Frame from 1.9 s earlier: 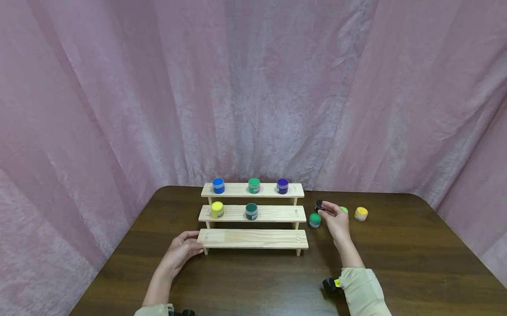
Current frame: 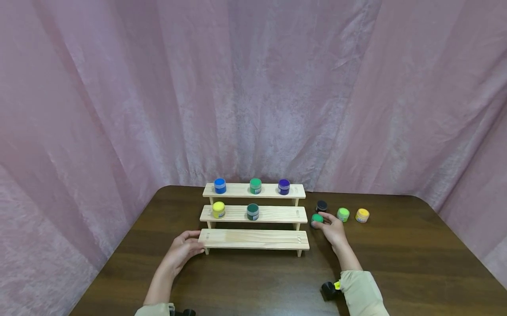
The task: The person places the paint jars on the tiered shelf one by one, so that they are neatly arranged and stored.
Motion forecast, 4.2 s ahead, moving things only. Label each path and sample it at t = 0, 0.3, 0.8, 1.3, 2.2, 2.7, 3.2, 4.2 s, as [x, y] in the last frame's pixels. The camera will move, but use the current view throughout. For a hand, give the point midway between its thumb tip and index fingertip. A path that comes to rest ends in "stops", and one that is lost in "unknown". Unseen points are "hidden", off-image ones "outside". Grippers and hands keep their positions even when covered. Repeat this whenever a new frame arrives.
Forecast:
green paint jar: [317, 220] [317, 220] [317, 218] [317, 213] [309, 206] [302, 207] [293, 210] [286, 211]
right hand: [313, 216] [313, 216] [313, 214] [314, 209] [305, 201] [298, 203] [289, 206] [282, 208]

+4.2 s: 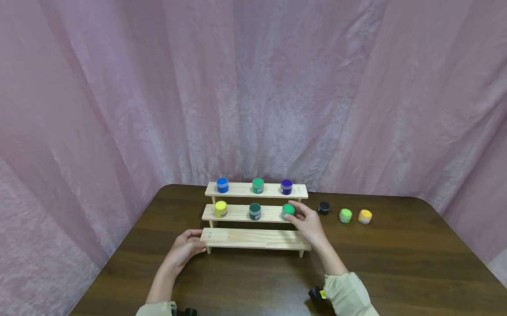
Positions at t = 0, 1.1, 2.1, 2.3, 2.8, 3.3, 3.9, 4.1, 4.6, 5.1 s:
right hand: [284, 208] [314, 199] [348, 202] [353, 203] [360, 208] [365, 211] stops

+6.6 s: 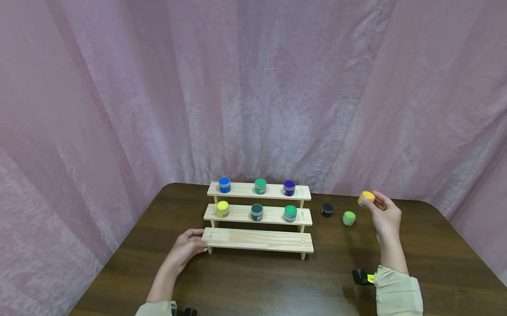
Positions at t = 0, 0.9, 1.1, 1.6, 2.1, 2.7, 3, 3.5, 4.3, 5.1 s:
orange-yellow paint jar: [366, 199] [357, 193] [353, 193] [342, 192] [334, 194] [323, 196] [307, 202] [293, 208] [256, 222] [225, 230]
right hand: [366, 195] [355, 187] [350, 186] [342, 187] [332, 189] [320, 192] [305, 197] [290, 204] [253, 218] [221, 226]

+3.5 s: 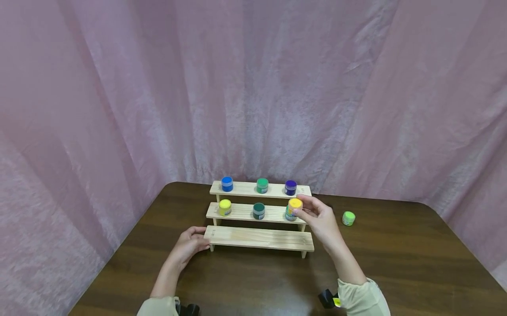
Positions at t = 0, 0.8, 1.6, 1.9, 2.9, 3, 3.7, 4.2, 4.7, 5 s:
orange-yellow paint jar: [295, 207] [258, 220] [227, 228] [224, 231] stops
right hand: [292, 202] [255, 216] [223, 224] [219, 227] [218, 229] [219, 228] [237, 215] [262, 205] [287, 199] [302, 195]

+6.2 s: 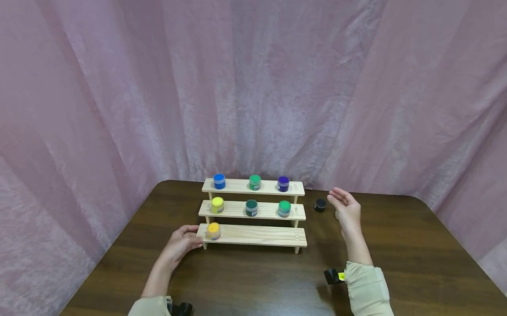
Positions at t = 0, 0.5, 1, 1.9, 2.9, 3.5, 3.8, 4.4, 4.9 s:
lime green paint jar: [341, 213] [341, 213] [341, 213] [341, 213] [342, 212] [342, 203] [341, 198] [337, 191] [331, 188]
right hand: [326, 191] [334, 196] [339, 204] [342, 208] [342, 207] [342, 198] [341, 193] [338, 185] [332, 183]

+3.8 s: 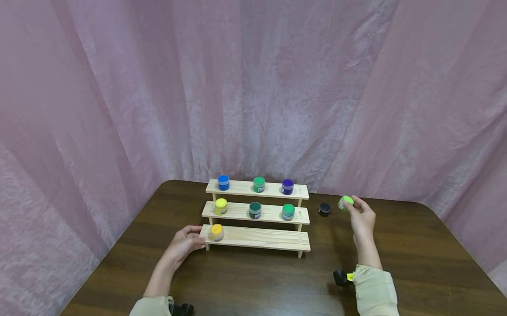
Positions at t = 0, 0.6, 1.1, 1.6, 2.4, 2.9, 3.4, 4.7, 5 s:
lime green paint jar: [346, 203] [342, 196] [337, 193] [327, 192] [296, 201] [267, 218] [257, 227] [249, 236] [251, 235]
right hand: [346, 197] [343, 190] [337, 187] [327, 186] [294, 195] [264, 212] [253, 222] [245, 231] [247, 230]

